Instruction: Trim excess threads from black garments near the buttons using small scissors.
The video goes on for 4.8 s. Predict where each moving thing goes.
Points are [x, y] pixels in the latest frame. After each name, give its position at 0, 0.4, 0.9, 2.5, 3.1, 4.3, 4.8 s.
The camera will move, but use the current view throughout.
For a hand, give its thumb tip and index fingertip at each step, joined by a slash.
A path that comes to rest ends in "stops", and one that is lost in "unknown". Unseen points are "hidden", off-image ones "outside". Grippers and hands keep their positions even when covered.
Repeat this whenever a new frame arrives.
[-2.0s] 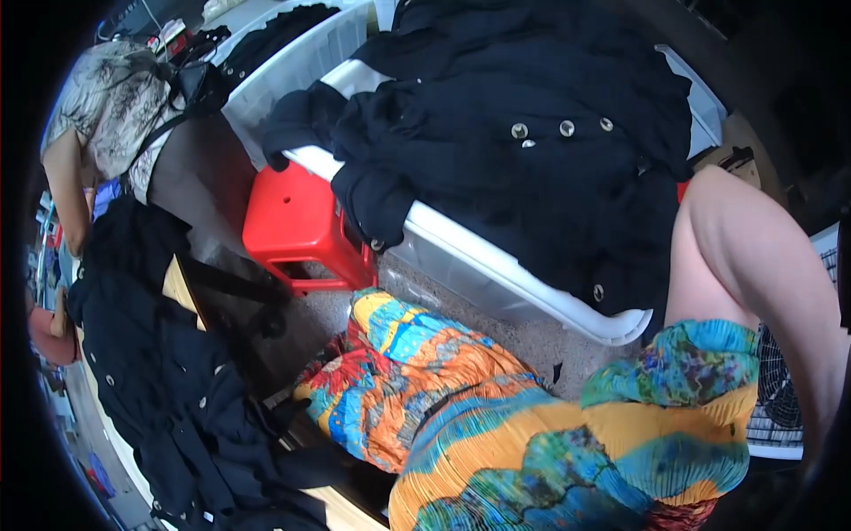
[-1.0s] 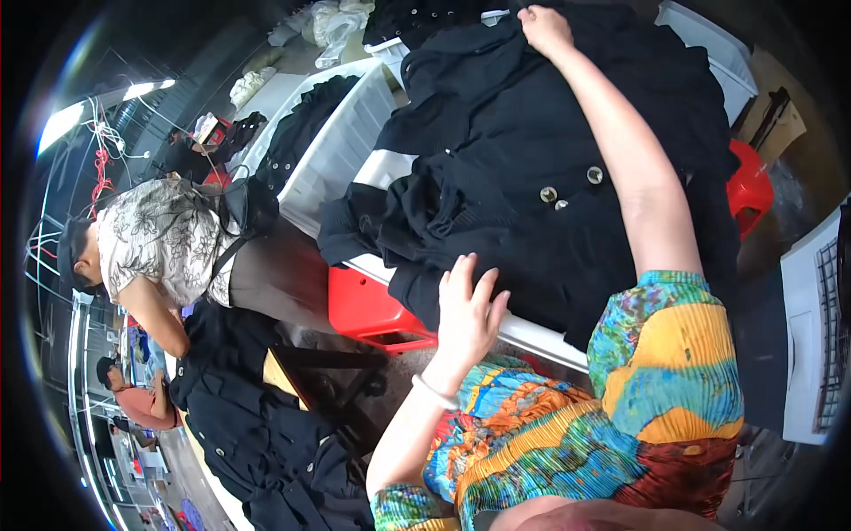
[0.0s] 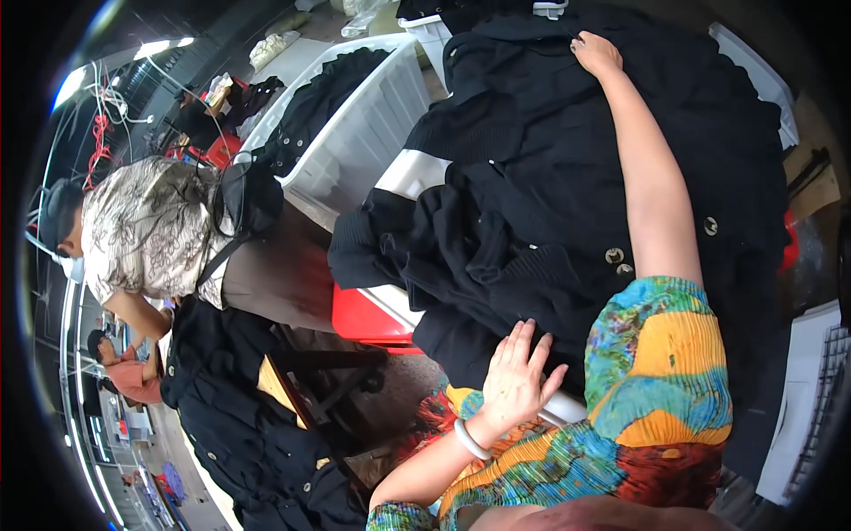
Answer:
small thread scissors: [574, 40] [616, 108] [444, 468] hidden outside [401, 515] [408, 505]
black knit garment piece with buttons: [525, 58] [561, 91] [495, 364] [446, 482] outside [479, 501] [483, 498]
left hand: [563, 367]/[548, 335] [561, 354]/[549, 324] [490, 445]/[480, 420] outside outside outside outside
right hand: [576, 41]/[581, 42] [609, 121]/[613, 122] [450, 494]/[476, 484] unknown

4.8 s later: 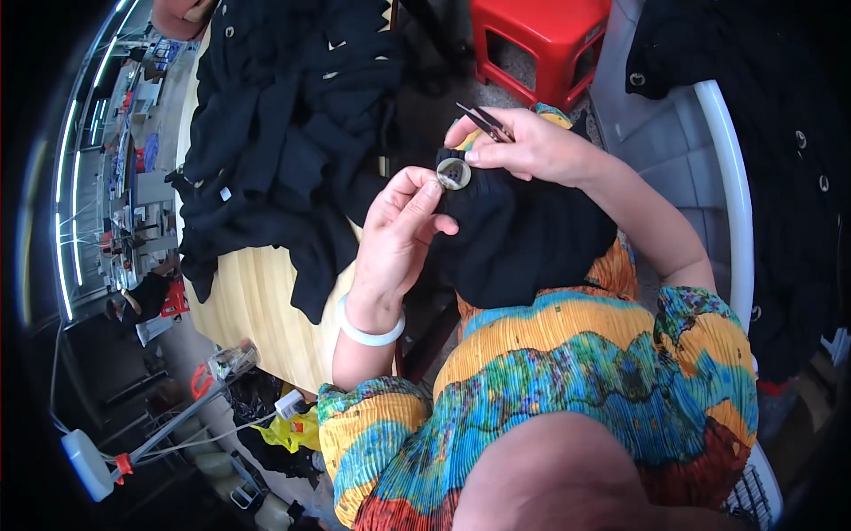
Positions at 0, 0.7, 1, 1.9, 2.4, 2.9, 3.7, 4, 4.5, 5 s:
small thread scissors: [488, 125] [533, 72] [500, 74] [483, 104] [481, 106] [481, 118] [485, 106] [464, 112] [477, 119] [480, 121]
black knit garment piece with buttons: [519, 228] [529, 182] [529, 150] [475, 201] [481, 209] [480, 219] [489, 199] [491, 208] [502, 199] [506, 197]
red plastic stool: hidden hidden hidden hidden [487, 395] [490, 397] [451, 349] hidden hidden hidden
left hand: [435, 183]/[442, 186] [466, 134]/[476, 137] [464, 98]/[472, 101] unknown
right hand: [472, 156]/[455, 145] [503, 90]/[487, 75] [485, 91]/[473, 99] [484, 128]/[472, 137] [481, 124]/[474, 136] [484, 141]/[477, 149] [476, 133]/[466, 137] [453, 144]/[440, 147] [458, 162]/[448, 152] [457, 157]/[452, 147]

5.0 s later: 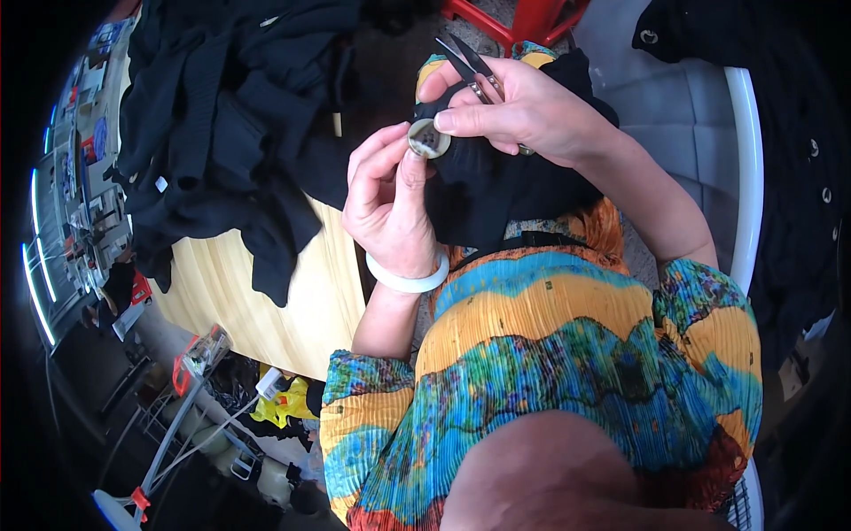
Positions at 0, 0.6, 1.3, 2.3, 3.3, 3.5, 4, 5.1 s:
small thread scissors: [472, 72] [492, 60] [454, 136] [561, 16] [508, 68] [505, 70] [519, 62] [570, 78]
black knit garment piece with buttons: [505, 173] [507, 166] [530, 127] [520, 148] [504, 171] [499, 173] [508, 176] [515, 179]
left hand: [418, 151]/[411, 136] [407, 140]/[410, 135] [420, 140]/[423, 132] [427, 180]/[454, 138] [443, 157]/[417, 122] [412, 144]/[402, 118] [406, 151]/[412, 148] [446, 226]/[457, 157]
right hand: [441, 122]/[432, 103] [468, 81]/[467, 62] [474, 142]/[458, 167] [521, 68]/[503, 29] [476, 107]/[467, 67] [473, 110]/[467, 73] [488, 106]/[482, 77] [524, 100]/[517, 62]

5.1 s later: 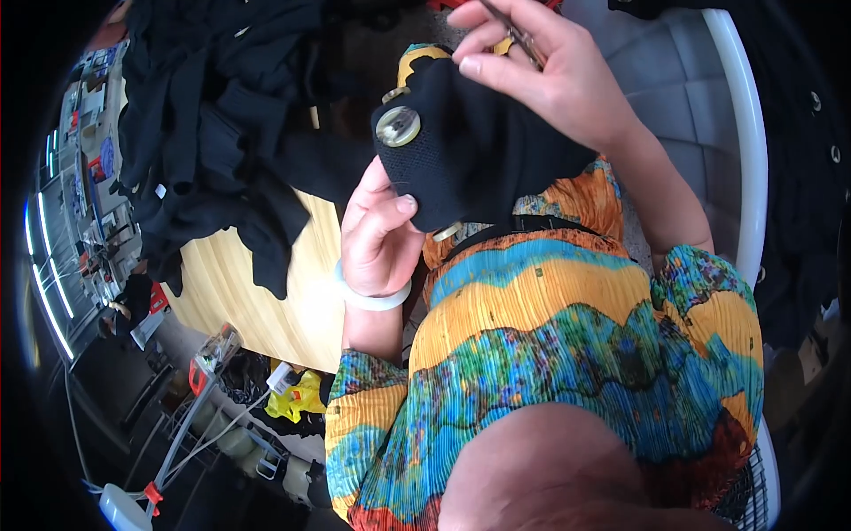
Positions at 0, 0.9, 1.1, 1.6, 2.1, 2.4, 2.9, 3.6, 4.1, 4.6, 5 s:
small thread scissors: [516, 35] [424, 118] [421, 118] [449, 109] outside [483, 11] [438, 95] [437, 112] [422, 114] [445, 135] [440, 159]
black knit garment piece with buttons: [472, 146] [464, 172] [463, 178] [455, 162] [470, 132] [467, 142] [478, 168] [470, 179] [471, 171] [480, 163] [485, 177]
left hand: [404, 200]/[414, 132] [360, 179]/[386, 140] [365, 178]/[392, 137] [366, 166]/[393, 132] [350, 181]/[406, 154] [397, 191]/[415, 141] [423, 185]/[424, 145] [377, 173]/[374, 139] [374, 163]/[384, 152] [382, 177]/[393, 161] [386, 186]/[405, 167]
right hand: [469, 64]/[459, 29] [412, 150]/[391, 109] [414, 139]/[394, 110] [451, 146]/[412, 98] [455, 27]/outside [449, 43]/[444, 12] [438, 146]/[396, 97] [428, 161]/[391, 123] [437, 135]/[420, 105] [453, 159]/[452, 139] [451, 184]/[451, 164]

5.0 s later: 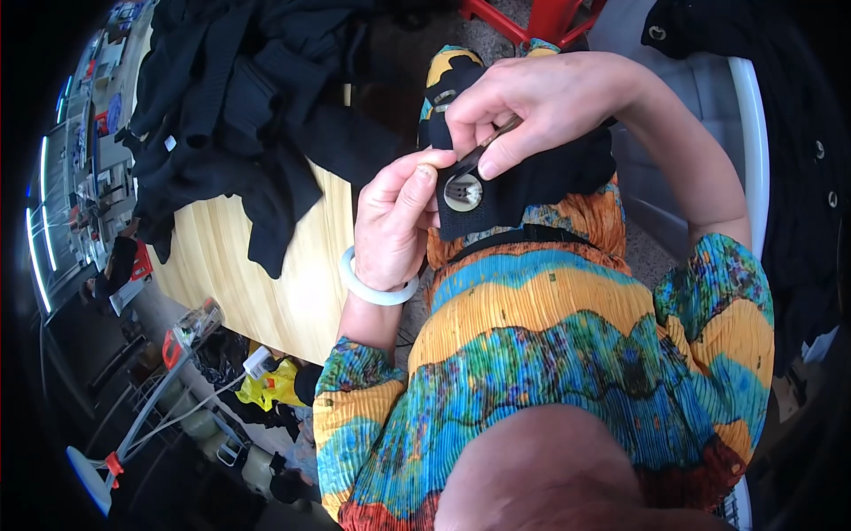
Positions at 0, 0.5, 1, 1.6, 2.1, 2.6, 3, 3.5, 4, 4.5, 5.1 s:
small thread scissors: [481, 149] [493, 158] [471, 195] [475, 109] [504, 51] [549, 6] outside [511, 25] [516, 134] [506, 168] [471, 152]
black knit garment piece with buttons: [521, 173] [522, 178] [522, 186] [495, 167] [498, 151] [521, 141] [497, 129] [502, 143] [489, 164] [491, 143] [489, 154]
left hand: [423, 166]/[444, 151] [424, 166]/[450, 150] [436, 177]/[468, 166] [367, 133]/[394, 109] [412, 148]/[415, 106] [456, 156]/[472, 128] [379, 202]/[420, 141] [443, 201]/[443, 134] [443, 205]/[439, 136] [432, 185]/[437, 138] [429, 184]/[433, 139]
right hand: [491, 173]/[488, 156] [496, 184]/[491, 173] [495, 191]/[498, 183] [475, 158]/[441, 116] [481, 104]/[466, 62] [522, 68]/[510, 21] [534, 29]/[521, 2] [483, 57]/[484, 31] [487, 160]/[473, 112] [495, 170]/[491, 149] [488, 166]/[482, 134]

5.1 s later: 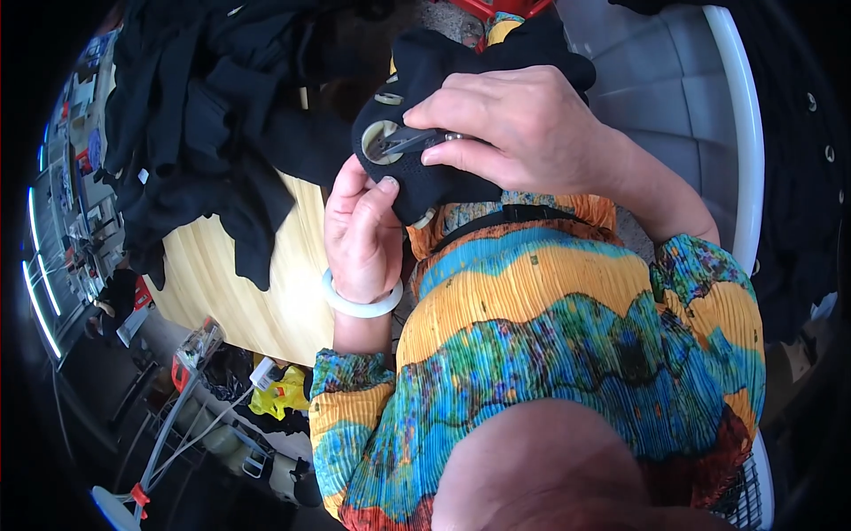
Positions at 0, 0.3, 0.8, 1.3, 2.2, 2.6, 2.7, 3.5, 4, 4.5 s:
small thread scissors: [423, 141] [425, 139] [445, 128] [421, 112] [432, 89] [423, 96] [421, 96] [419, 103] [432, 93] [401, 141]
black knit garment piece with buttons: [445, 139] [449, 138] [437, 147] [459, 153] [459, 150] [456, 153] [455, 153] [459, 154] [452, 150] [459, 106]
left hand: [385, 181]/[384, 133] [388, 180]/[389, 135] [374, 186]/[376, 131] [399, 167]/[356, 145] [309, 171]/[331, 168] [378, 161]/[362, 144] [378, 158]/[366, 143] [369, 149]/[370, 146] [356, 151]/[355, 141] [362, 149]/[364, 141]
right hand: [445, 152]/[430, 119] [441, 156]/[429, 123] [440, 147]/[439, 104] [416, 150]/[371, 96] [422, 136]/[389, 85] [418, 140]/[384, 89] [416, 141]/[383, 90] [415, 146]/[387, 100] [420, 124]/[409, 82] [423, 147]/[415, 158]

